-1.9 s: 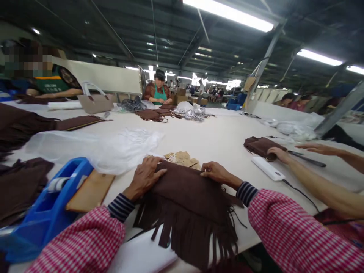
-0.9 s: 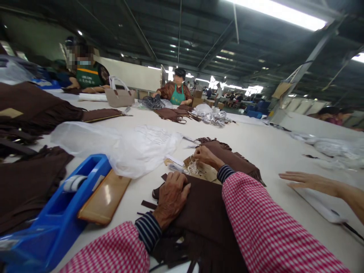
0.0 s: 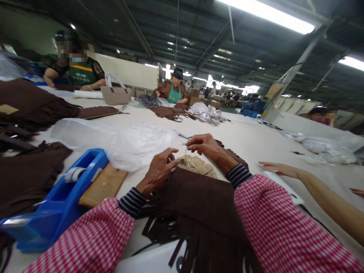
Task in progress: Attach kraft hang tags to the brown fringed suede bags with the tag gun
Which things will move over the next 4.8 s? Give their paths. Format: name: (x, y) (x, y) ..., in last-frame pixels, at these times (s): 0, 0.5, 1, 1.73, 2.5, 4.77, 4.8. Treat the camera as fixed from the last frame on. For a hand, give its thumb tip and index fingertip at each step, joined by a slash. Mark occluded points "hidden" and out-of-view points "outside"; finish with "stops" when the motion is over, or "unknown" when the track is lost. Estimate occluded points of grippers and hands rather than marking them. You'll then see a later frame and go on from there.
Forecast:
brown fringed suede bag: (199, 209) (199, 209) (200, 211) (200, 208) (205, 209) (233, 167) (234, 172)
kraft hang tag with string: (184, 162) (171, 176) (203, 182) (221, 198) (221, 183) (305, 244) (304, 240)
left hand: (180, 159)/(180, 154) (174, 144)/(173, 151) (175, 163)/(173, 169) (183, 165)/(177, 169) (194, 170)/(192, 169) unknown
right hand: (188, 148)/(187, 146) (172, 152)/(170, 148) (202, 155)/(203, 157) (208, 172)/(209, 175) (213, 166)/(215, 168) (290, 199)/(261, 180) (289, 197)/(263, 181)

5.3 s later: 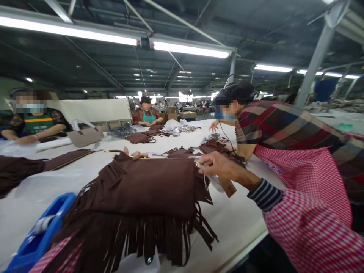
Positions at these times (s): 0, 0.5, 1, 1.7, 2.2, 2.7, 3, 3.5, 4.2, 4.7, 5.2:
brown fringed suede bag: (145, 190) (161, 209) (169, 210) (175, 207) (143, 153) (171, 183) (181, 194) (178, 205) (174, 210) (170, 210) (171, 212)
kraft hang tag with string: (227, 185) (222, 197) (225, 194) (230, 190) (232, 211) (238, 220) (242, 227) (233, 204) (165, 193) (160, 192) (162, 194)
right hand: (200, 172)/(204, 173) (201, 187)/(207, 190) (204, 185)/(205, 187) (213, 172)/(213, 172) (206, 187)/(206, 186) unknown

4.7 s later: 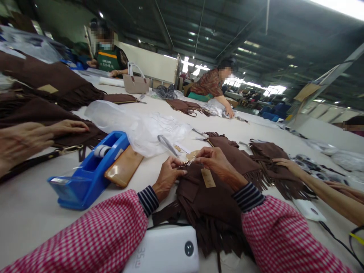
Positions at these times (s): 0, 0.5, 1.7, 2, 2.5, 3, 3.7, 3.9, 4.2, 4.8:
brown fringed suede bag: (209, 201) (207, 201) (207, 199) (206, 198) (206, 199) (207, 201) (203, 197) stops
kraft hang tag with string: (208, 178) (207, 180) (207, 184) (208, 183) (208, 182) (208, 184) (199, 178) (194, 177) (190, 174) (187, 173)
left hand: (188, 173)/(179, 164) (184, 162)/(182, 160) (182, 157)/(178, 158) (181, 158)/(177, 158) (183, 158)/(177, 158) (185, 166)/(179, 160) (177, 158)/(170, 151) (179, 154)/(171, 150) (183, 162)/(181, 157) (182, 159)/(184, 164)
right hand: (195, 161)/(197, 160) (194, 162)/(191, 160) (192, 160)/(192, 162) (193, 162)/(191, 165) (192, 161)/(189, 165) (191, 162)/(189, 167) (187, 164)/(182, 164) (181, 162)/(179, 165) (183, 155)/(183, 160) (185, 156)/(185, 162)

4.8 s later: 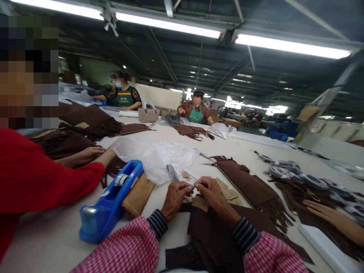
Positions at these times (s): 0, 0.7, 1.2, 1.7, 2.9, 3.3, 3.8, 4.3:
brown fringed suede bag: (216, 231) (216, 231) (216, 231) (216, 231) (216, 231) (216, 231) (225, 239) (229, 241)
kraft hang tag with string: (200, 203) (199, 204) (201, 205) (199, 202) (203, 195) (195, 190) (187, 185) (186, 191)
left hand: (194, 187)/(196, 193) (194, 184)/(194, 186) (194, 185)/(191, 186) (191, 182)/(191, 182) (202, 198)/(203, 186) (198, 198)/(201, 185) (190, 184)/(187, 176) (187, 188)/(190, 182)
right hand: (196, 184)/(197, 191) (191, 192)/(192, 194) (195, 190)/(194, 194) (198, 194)/(198, 195) (204, 194)/(204, 196) (197, 187)/(200, 194) (211, 195)/(209, 197) (235, 214)/(232, 217)

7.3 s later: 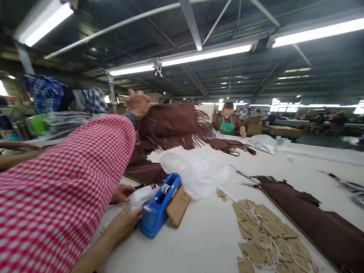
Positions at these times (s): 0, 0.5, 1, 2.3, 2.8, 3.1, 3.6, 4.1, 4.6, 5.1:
brown fringed suede bag: (310, 224) (310, 224) (310, 224) (300, 185) (308, 222) outside outside outside (245, 272) (252, 271)
kraft hang tag with string: hidden hidden hidden hidden hidden hidden hidden hidden (220, 194) (228, 203)

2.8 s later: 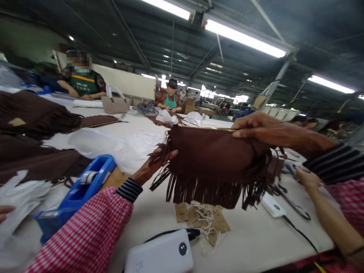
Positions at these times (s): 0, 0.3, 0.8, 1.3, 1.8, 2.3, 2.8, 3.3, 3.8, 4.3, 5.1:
brown fringed suede bag: (215, 159) (209, 196) (200, 202) (185, 208) (182, 208) (185, 205) (195, 206) stops
kraft hang tag with string: hidden hidden hidden hidden (164, 163) (170, 167) (178, 184) (176, 185) (177, 186) (178, 180) (176, 197)
left hand: (176, 151)/(178, 146) (175, 162)/(174, 163) (172, 178)/(171, 173) (176, 187)/(175, 181) (165, 179)/(166, 179) (161, 177)/(164, 176) (160, 173)/(163, 171) (162, 176)/(164, 178) (160, 172)/(160, 174) (176, 179)/(177, 184) (177, 173)/(176, 168)
right hand: (233, 134)/(233, 139) (222, 172)/(219, 173) (198, 166)/(197, 167) (166, 162)/(165, 162) (168, 160)/(167, 160) (172, 153)/(173, 155) (186, 173)/(181, 174) (188, 180)/(186, 180) (176, 177)/(179, 180) (182, 176)/(185, 180) (179, 178)/(179, 180)

